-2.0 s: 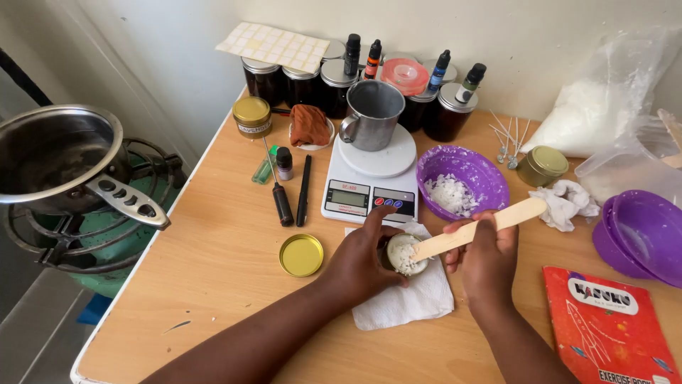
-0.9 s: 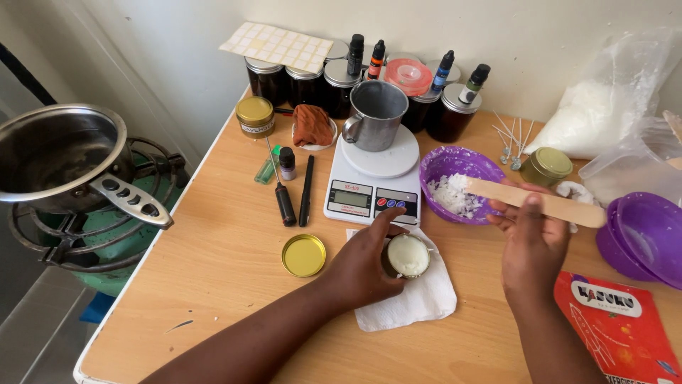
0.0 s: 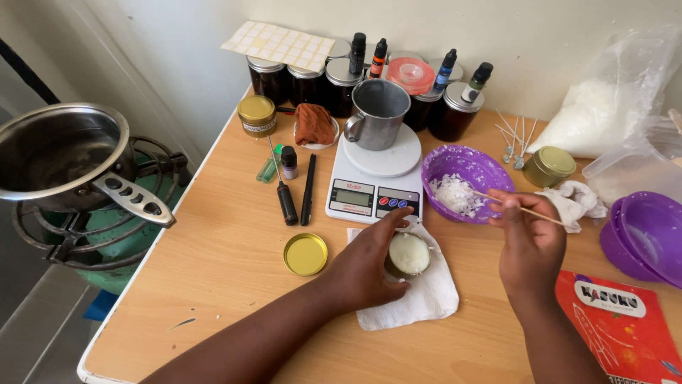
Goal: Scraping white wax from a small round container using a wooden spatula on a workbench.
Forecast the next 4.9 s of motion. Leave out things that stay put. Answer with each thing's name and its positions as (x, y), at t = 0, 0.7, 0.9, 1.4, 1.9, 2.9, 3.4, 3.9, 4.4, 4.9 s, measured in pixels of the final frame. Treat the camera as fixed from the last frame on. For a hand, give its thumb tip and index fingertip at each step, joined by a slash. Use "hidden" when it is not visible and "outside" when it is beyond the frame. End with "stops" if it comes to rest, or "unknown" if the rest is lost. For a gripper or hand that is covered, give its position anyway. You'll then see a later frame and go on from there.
wooden spatula: (517, 208) (531, 207) (553, 203) (568, 210) (514, 222) (500, 237) (490, 233) (485, 236) (506, 243) (492, 233)
left hand: (405, 286)/(409, 212) (404, 281)/(402, 204) (408, 289)/(409, 208) (409, 296)/(412, 221) stops
right hand: (508, 201)/(502, 201) (522, 196)/(514, 198) (559, 195)/(541, 188) (612, 205)/(580, 195) (554, 203)/(535, 197) (516, 222)/(517, 217) (508, 218)/(507, 215) (509, 219)/(507, 217) (518, 230)/(522, 225) (509, 219)/(508, 215)

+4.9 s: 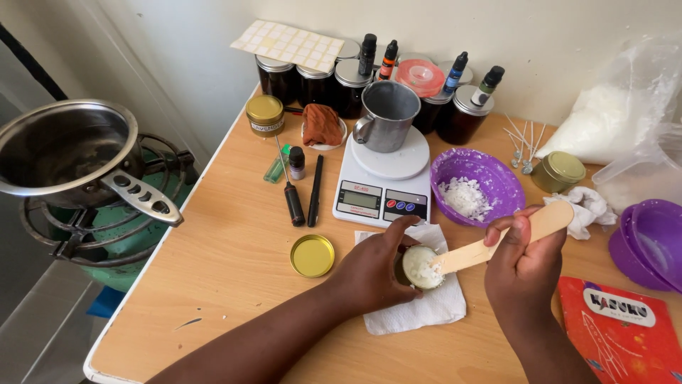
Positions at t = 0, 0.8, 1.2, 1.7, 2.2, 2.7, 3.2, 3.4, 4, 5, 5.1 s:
wooden spatula: (503, 238) (496, 241) (526, 255) (511, 248) (503, 237) (492, 235) (517, 247) (517, 252) (523, 247) (510, 236) (506, 236)
right hand: (521, 224)/(520, 220) (518, 220)/(514, 222) (536, 240)/(534, 235) (524, 234)/(525, 231) (516, 221)/(515, 219) (519, 217)/(511, 214) (526, 243)/(515, 230) (529, 253)/(514, 236) (540, 246)/(515, 237) (521, 222)/(513, 221) (518, 221)/(509, 222)

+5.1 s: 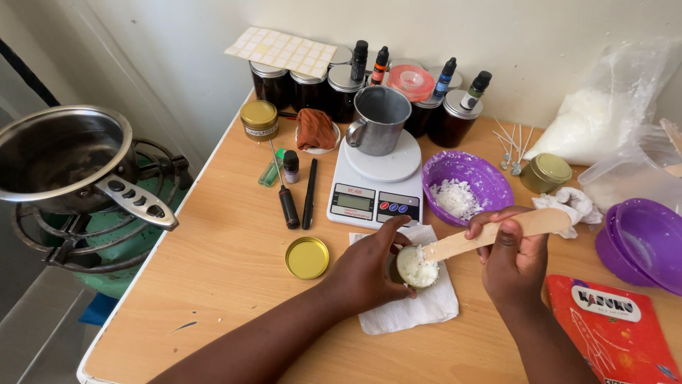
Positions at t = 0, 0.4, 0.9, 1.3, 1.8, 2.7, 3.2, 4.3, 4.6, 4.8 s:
wooden spatula: (496, 235) (485, 230) (511, 231) (507, 245) (490, 240) (504, 254) (493, 250) (488, 248) (495, 237) (484, 233)
left hand: (413, 301)/(410, 221) (409, 299)/(407, 220) (399, 300)/(424, 225) (402, 292)/(420, 223) (415, 296)/(415, 222) (415, 297)/(413, 221) (417, 298)/(413, 223) (417, 298)/(413, 228) stops
right hand: (506, 220)/(498, 221) (505, 215)/(489, 217) (532, 217)/(514, 218) (515, 239)/(503, 234) (494, 231)/(487, 231) (507, 253)/(492, 245) (489, 246)/(479, 245) (487, 242)/(475, 238) (498, 226)/(485, 228) (490, 222)/(475, 227)

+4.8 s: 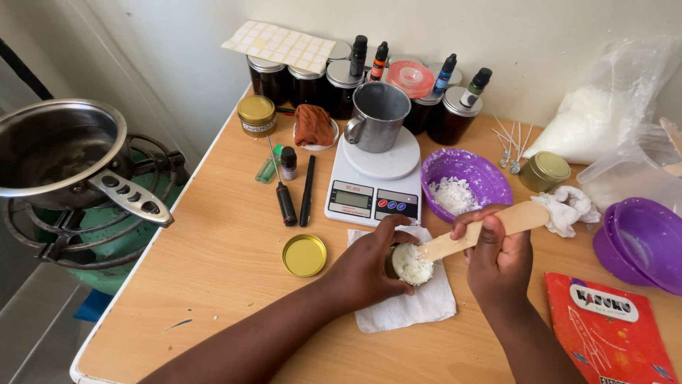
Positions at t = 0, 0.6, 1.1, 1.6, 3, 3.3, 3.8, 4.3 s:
wooden spatula: (484, 231) (478, 232) (513, 230) (487, 239) (564, 222) (521, 204) (513, 214) (516, 214)
right hand: (490, 220)/(474, 225) (502, 215)/(486, 215) (535, 215)/(515, 218) (488, 229)/(484, 224) (567, 219)/(581, 216) (524, 203)/(519, 196) (507, 210)/(496, 207) (505, 208)/(500, 206)

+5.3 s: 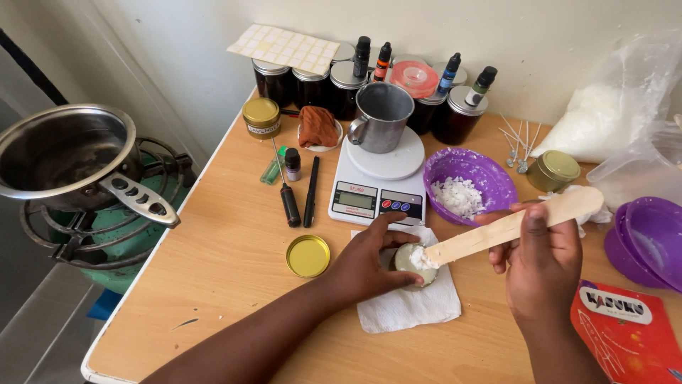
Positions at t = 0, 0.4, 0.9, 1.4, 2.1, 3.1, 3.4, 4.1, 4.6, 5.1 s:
wooden spatula: (513, 227) (489, 254) (484, 277) (492, 275) (497, 271) (495, 274) (490, 271) (496, 252) stops
left hand: (421, 286)/(406, 217) (418, 302)/(405, 210) (416, 300)/(406, 211) (415, 301)/(407, 214) (428, 306)/(416, 201) (409, 295)/(408, 213) (410, 304)/(412, 218) (411, 302)/(415, 225) stops
right hand: (538, 208)/(520, 215) (493, 259)/(483, 252) (479, 286)/(478, 275) (491, 283)/(477, 268) (490, 274)/(479, 254) (491, 278)/(483, 258) (490, 276)/(477, 257) (486, 251)/(488, 248) (496, 252)/(487, 252) (500, 250)/(483, 251)

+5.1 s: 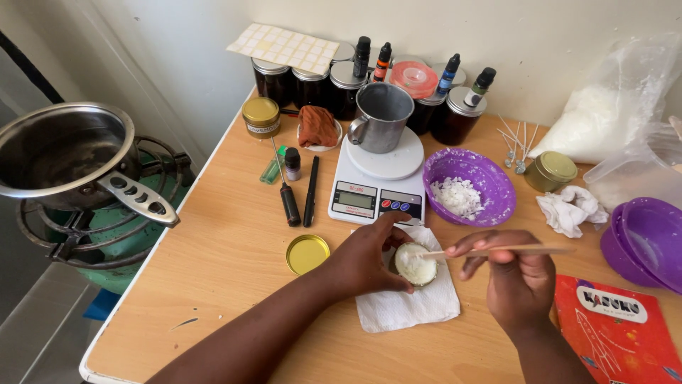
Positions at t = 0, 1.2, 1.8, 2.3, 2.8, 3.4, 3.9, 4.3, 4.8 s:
wooden spatula: (494, 251) (490, 231) (482, 227) (493, 250) (484, 230) (491, 232) (480, 239) (485, 227) (485, 235)
left hand: (411, 296)/(411, 222) (406, 292)/(409, 229) (407, 294)/(409, 228) (417, 295)/(423, 233) (416, 299)/(419, 237) (419, 303)/(419, 228) stops
right hand: (500, 249)/(482, 250) (495, 221)/(479, 223) (502, 212)/(486, 213) (489, 248)/(481, 233) (488, 222)/(481, 222) (504, 219)/(497, 220) (479, 234)/(470, 234) (494, 216)/(485, 216) (499, 220)/(488, 223)

